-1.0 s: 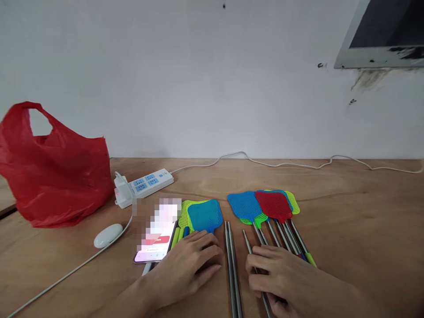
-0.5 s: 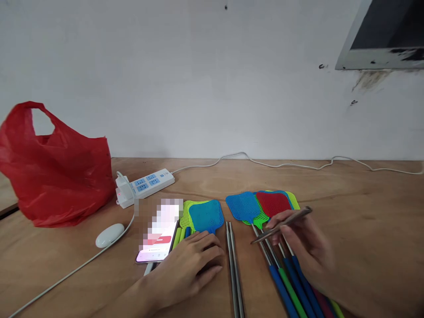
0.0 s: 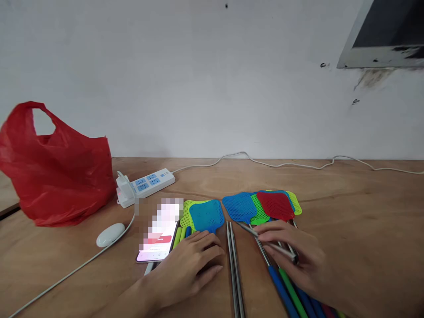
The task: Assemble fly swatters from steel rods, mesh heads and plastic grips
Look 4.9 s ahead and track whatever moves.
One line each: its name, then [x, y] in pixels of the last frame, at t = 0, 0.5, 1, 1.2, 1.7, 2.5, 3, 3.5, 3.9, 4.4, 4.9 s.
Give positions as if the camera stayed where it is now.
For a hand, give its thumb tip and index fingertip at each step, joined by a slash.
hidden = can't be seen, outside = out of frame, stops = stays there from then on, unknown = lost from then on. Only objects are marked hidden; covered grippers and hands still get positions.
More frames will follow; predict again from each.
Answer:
steel rod: [267, 241] [243, 269] stops
blue fly swatter with blue grip: [262, 249] [262, 249] [262, 246] [267, 246] [273, 236] [264, 236] [259, 241] [259, 242] [254, 239] [250, 257] [248, 251]
left hand: [219, 268]/[225, 267] [220, 269]/[230, 266] [220, 269]/[231, 264] [220, 270]/[231, 264] [220, 268]/[231, 265] [221, 256]/[226, 274] [231, 275]/[226, 279] [225, 261]/[219, 276] [222, 259]/[215, 275] [234, 267]/[226, 270] [226, 267]/[211, 283]
right hand: [270, 249]/[258, 244] [257, 274]/[245, 274] [263, 249]/[257, 244] [267, 249]/[255, 240] [265, 232]/[265, 215] [274, 215]/[266, 215] [272, 231]/[265, 232] [291, 218]/[281, 209] [283, 231]/[271, 209] [257, 253]/[263, 253] [277, 242]/[278, 256]

